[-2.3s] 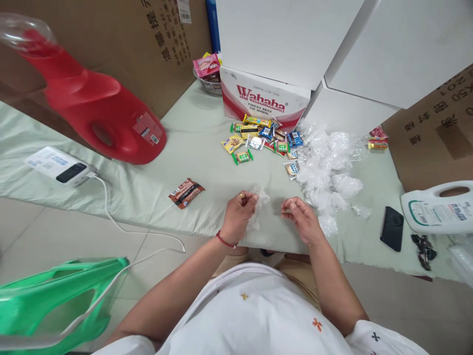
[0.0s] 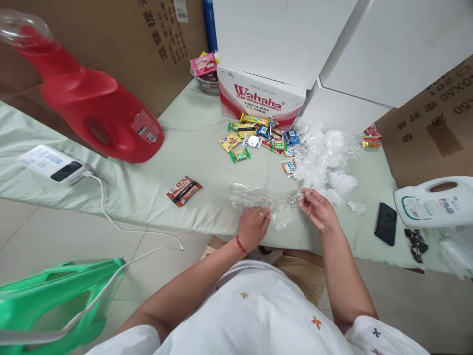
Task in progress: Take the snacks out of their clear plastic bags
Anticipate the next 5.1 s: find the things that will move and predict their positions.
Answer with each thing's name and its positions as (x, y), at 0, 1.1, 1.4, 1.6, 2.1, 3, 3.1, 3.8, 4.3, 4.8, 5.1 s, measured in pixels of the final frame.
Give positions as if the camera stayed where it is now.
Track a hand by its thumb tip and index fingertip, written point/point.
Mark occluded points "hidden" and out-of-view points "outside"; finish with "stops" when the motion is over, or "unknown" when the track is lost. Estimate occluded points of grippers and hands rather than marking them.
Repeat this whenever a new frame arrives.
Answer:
clear plastic wrap sheet: (265, 203) (256, 199) (263, 205) (264, 205) (263, 204) (264, 207) (262, 207) (259, 209) (262, 208) (264, 209) (263, 212)
left hand: (270, 213)/(271, 215) (219, 193)/(216, 181) (244, 212)/(259, 209) (238, 222)/(245, 225) (236, 210)/(230, 209) (225, 200)/(220, 203) (222, 200)/(219, 204) (229, 202)/(231, 200) (247, 194)/(247, 181) (247, 198)/(248, 182) (247, 202)/(248, 186)
right hand: (305, 194)/(305, 195) (286, 192)/(290, 196) (287, 193)/(290, 195) (293, 192)/(294, 194) (292, 188)/(292, 191) (294, 188)/(292, 191) (294, 187)/(292, 191) (287, 185)/(287, 191) (293, 217)/(294, 213) (307, 220)/(309, 222) (283, 202)/(279, 191)

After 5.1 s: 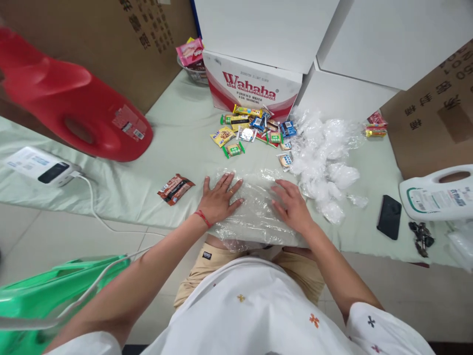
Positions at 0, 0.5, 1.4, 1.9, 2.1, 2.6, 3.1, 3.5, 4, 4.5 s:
white and blue biscuit packet: (286, 160) (286, 160) (310, 146) (299, 162) (297, 163) (298, 168) (246, 205) (252, 205) stops
thin clear plastic scrap: hidden hidden hidden hidden hidden hidden hidden hidden (416, 192) (363, 318)
right hand: (278, 198)/(274, 186) (304, 162)/(307, 156) (306, 152)/(315, 144) (299, 167)/(304, 162) (294, 169)/(300, 160) (295, 174)/(296, 164) (245, 216)/(243, 201) (380, 158)/(402, 149) (427, 224)/(425, 220) (369, 270)/(380, 279)

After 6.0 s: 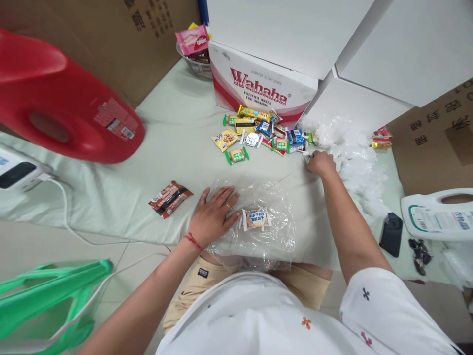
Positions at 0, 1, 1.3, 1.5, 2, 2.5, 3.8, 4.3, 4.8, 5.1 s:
clear plastic wrap sheet: (257, 223) (257, 223) (257, 223) (257, 223) (251, 223) (247, 208) (241, 208) (238, 216) (253, 216) (266, 221)
white and blue biscuit packet: (309, 153) (270, 212) (254, 217) (257, 218) (257, 218) (257, 218) (256, 213) stops
left hand: (237, 213)/(241, 196) (236, 211)/(240, 194) (221, 215)/(226, 196) (207, 273)/(224, 267) (215, 258)/(223, 258) (217, 196)/(208, 201) (257, 224)/(267, 216) (202, 206)/(200, 200) (251, 204)/(250, 203) (263, 216)/(264, 216)
right hand: (306, 162)/(311, 157) (278, 217)/(273, 201) (256, 231)/(249, 205) (280, 244)/(271, 223) (290, 256)/(281, 255) (283, 207)/(288, 213) (259, 206)/(253, 207) (258, 227)/(247, 216) (255, 224)/(242, 214) (280, 243)/(269, 234)

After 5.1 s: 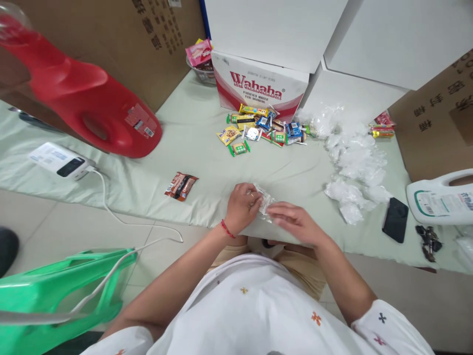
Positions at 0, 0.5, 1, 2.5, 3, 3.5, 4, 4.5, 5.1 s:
clear plastic wrap sheet: (265, 202) (261, 199) (255, 200) (414, 175) (394, 147) (379, 125) stops
white and blue biscuit packet: (257, 196) (259, 197) (255, 199) (415, 175) hidden hidden hidden hidden hidden
clear plastic wrap sheet: hidden hidden hidden hidden hidden hidden (349, 196) (313, 195) (317, 187)
small crumpled plastic wad: hidden hidden hidden hidden hidden hidden hidden (314, 179) (282, 167)
left hand: (262, 198)/(264, 199) (260, 200)/(265, 201) (260, 206)/(256, 194) (260, 203)/(267, 201) (259, 203)/(265, 201) (261, 202)/(265, 200) (260, 203)/(266, 200) (302, 189)/(297, 186) (295, 193)/(286, 174)
right hand: (276, 219)/(266, 212) (272, 216)/(264, 217) (255, 190)/(258, 193) (417, 173)/(413, 176) unknown

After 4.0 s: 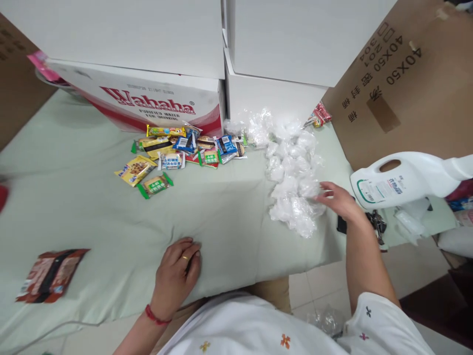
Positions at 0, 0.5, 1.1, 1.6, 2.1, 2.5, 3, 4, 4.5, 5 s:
clear plastic wrap sheet: (302, 205) (251, 233) (250, 225) (232, 234) (228, 242) (228, 247) (206, 240) (192, 257) (180, 246) (193, 271)
small crumpled plastic wad: hidden (254, 205) (213, 201) stops
left hand: (196, 253)/(202, 249) (231, 236)/(235, 222) (224, 243)/(204, 222) (233, 242)/(237, 240) (197, 241)/(196, 239) (157, 252)/(164, 255) (204, 257)/(193, 253) (118, 270)/(138, 266) (138, 268)/(156, 266) (117, 259)/(135, 261)
right hand: (317, 191)/(321, 184) (268, 222)/(268, 220) (263, 222)/(269, 224) (234, 247)/(240, 236) (261, 230)/(264, 226) (259, 240)/(260, 239) (248, 252)/(250, 250) (252, 231)/(258, 227) (217, 256)/(215, 255) (225, 273)/(238, 269)

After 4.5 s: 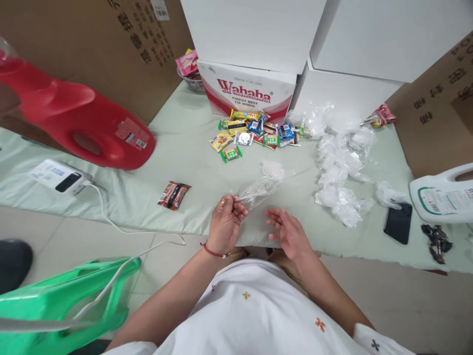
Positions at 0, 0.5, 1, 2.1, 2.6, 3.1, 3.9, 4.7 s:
clear plastic wrap sheet: (255, 191) (256, 214) (251, 213) (244, 230) (234, 226) (239, 212) (242, 193) (242, 193)
brown and red snack packet: (174, 195) (174, 195) (174, 195) (174, 195) (174, 195) (174, 195) (183, 176) (244, 211)
left hand: (234, 194)/(236, 202) (217, 189)/(221, 197) (213, 203)/(213, 205) (206, 212)/(216, 206) (195, 221)/(206, 211) (217, 218)/(221, 211) (192, 182)/(178, 166) (242, 216)/(249, 202)
right hand: (278, 208)/(270, 211) (284, 219)/(289, 225) (279, 221)/(284, 230) (298, 232)/(292, 229) (261, 189)/(264, 193) (271, 170)/(271, 173) (283, 156)/(280, 153) (280, 135)/(287, 130)

